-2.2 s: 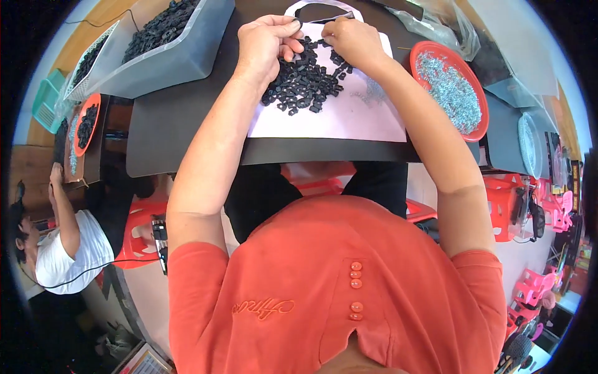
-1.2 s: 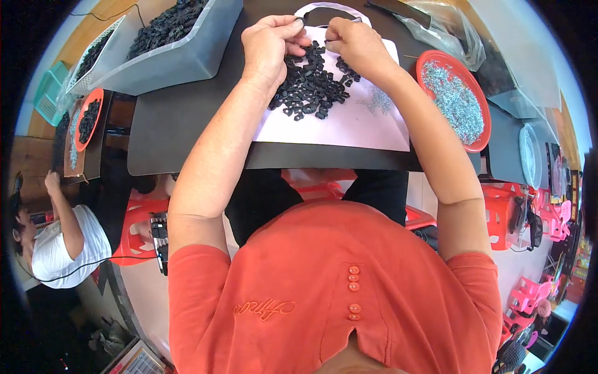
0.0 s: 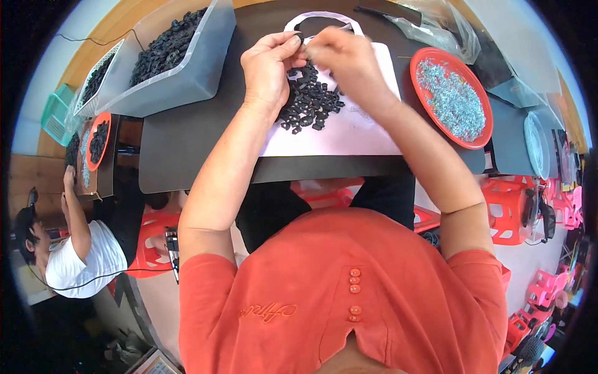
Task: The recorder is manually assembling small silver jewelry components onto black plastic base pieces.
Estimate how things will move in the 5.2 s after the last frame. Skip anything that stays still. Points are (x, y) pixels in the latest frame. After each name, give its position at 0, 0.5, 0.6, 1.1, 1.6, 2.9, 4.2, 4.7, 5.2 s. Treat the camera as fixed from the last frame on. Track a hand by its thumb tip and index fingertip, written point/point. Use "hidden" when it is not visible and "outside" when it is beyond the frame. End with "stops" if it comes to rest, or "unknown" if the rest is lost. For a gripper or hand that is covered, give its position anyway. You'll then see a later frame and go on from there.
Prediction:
black plastic base piece: (300, 36) (314, 48) (315, 48) (319, 53) (319, 55) (318, 59) hidden hidden hidden
left hand: (294, 38)/(296, 34) (312, 50)/(314, 48) (314, 50)/(315, 48) (317, 56)/(317, 54) (317, 58)/(318, 57) (317, 62)/(317, 59) (227, 6)/(226, 6) (266, 36)/(265, 29) (347, 106)/(348, 99)
right hand: (310, 52)/(309, 54) (325, 44)/(323, 50) (326, 45)/(324, 50) (325, 48)/(325, 55) (330, 54)/(328, 54) (327, 60)/(325, 55) (346, 35)/(356, 20) (378, 18)/(382, 12) (377, 17)/(382, 12)

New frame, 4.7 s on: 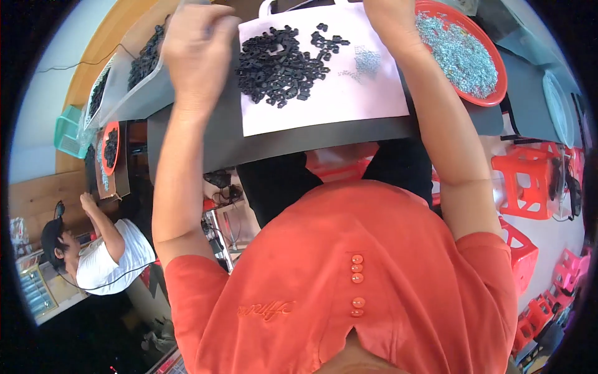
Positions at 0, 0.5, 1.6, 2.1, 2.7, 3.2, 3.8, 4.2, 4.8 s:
small tangle of silver wire clips: (348, 74) (350, 76) (322, 23) (323, 23) (321, 23) (318, 22) (311, 20) stops
left hand: (229, 21)/(226, 15) (336, 71)/(336, 64) (322, 27)/(320, 31) (322, 27)/(321, 30) (324, 29)/(317, 28) (317, 26)/(316, 31) (302, 21)/(312, 28) (298, 19)/(304, 22) (299, 19)/(306, 26)
right hand: outside outside (320, 15)/(336, 21) (321, 15)/(330, 20) (316, 15)/(330, 23) (313, 13)/(327, 26) (307, 10)/(324, 26) (307, 11)/(319, 24) (311, 14)/(315, 21)

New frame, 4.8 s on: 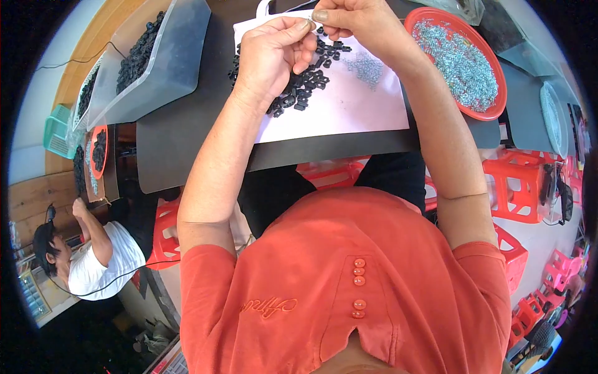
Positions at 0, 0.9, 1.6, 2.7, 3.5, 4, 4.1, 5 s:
left hand: (305, 22)/(312, 29) (311, 23)/(309, 27) (300, 20)/(312, 27) (301, 19)/(310, 29) (296, 18)/(307, 29) (296, 16)/(307, 15) stops

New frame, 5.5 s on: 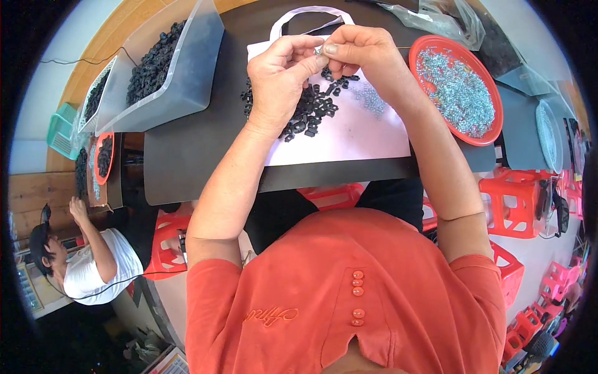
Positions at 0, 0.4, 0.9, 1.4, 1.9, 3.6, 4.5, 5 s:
left hand: (324, 57)/(321, 44) (319, 54)/(317, 47) (310, 51)/(314, 45) (306, 49)/(315, 42) (311, 50)/(318, 44) (327, 60)/(320, 48) (328, 63)/(319, 62) (329, 60)/(321, 57)
right hand: (329, 46)/(326, 56) (327, 44)/(328, 57) (328, 55)/(326, 47) (327, 52)/(322, 43) (328, 52)/(323, 48) (327, 50)/(327, 60) (328, 51)/(327, 55) (329, 48)/(329, 53)

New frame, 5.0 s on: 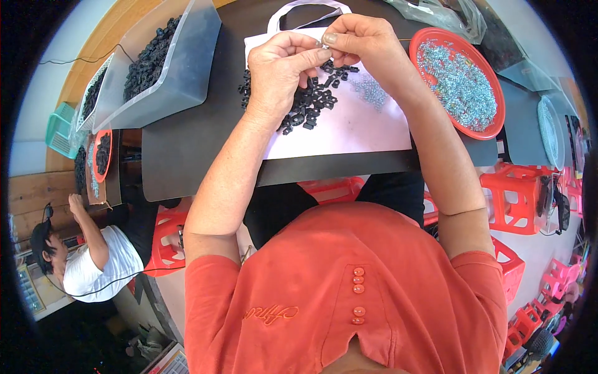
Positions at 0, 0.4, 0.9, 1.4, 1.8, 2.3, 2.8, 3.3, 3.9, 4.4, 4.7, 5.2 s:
left hand: (326, 51)/(318, 49) (311, 39)/(320, 48) (310, 42)/(320, 50) (320, 48)/(322, 52) (320, 52)/(320, 53) (316, 50)/(319, 50) (315, 47)/(315, 43) (323, 52)/(320, 40) (316, 47)/(318, 48) (311, 44)/(320, 48) (313, 43)/(323, 53) (311, 38)/(324, 54)
right hand: (326, 39)/(326, 44) (324, 38)/(325, 43) (326, 38)/(332, 49) (328, 43)/(334, 51) (327, 45)/(333, 58) (327, 43)/(334, 58) (326, 44)/(323, 48) (325, 45)/(328, 54) (326, 45)/(326, 53) (327, 48)/(332, 54) (327, 43)/(334, 49) (328, 38)/(332, 46)

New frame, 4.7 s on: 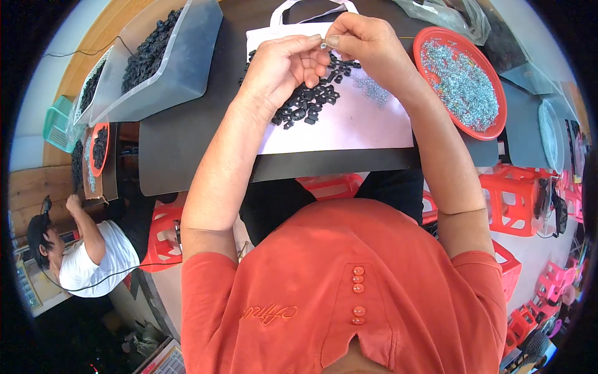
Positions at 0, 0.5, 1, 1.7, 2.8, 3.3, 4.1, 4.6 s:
small tangle of silver wire clips: (324, 44) (324, 41) (325, 42) (325, 41) (324, 40) (329, 44) (348, 59) (336, 50)
left hand: (315, 38)/(325, 48) (314, 33)/(327, 49) (311, 35)/(321, 48) (312, 36)/(326, 48) (312, 36)/(326, 47) (324, 42)/(326, 51) (343, 62)/(338, 65) (327, 44)/(329, 54)
right hand: (330, 38)/(336, 44) (331, 33)/(334, 41) (328, 35)/(331, 42) (329, 34)/(328, 39) (327, 39)/(325, 35) (333, 37)/(336, 46) (354, 55)/(359, 61) (340, 52)/(340, 49)

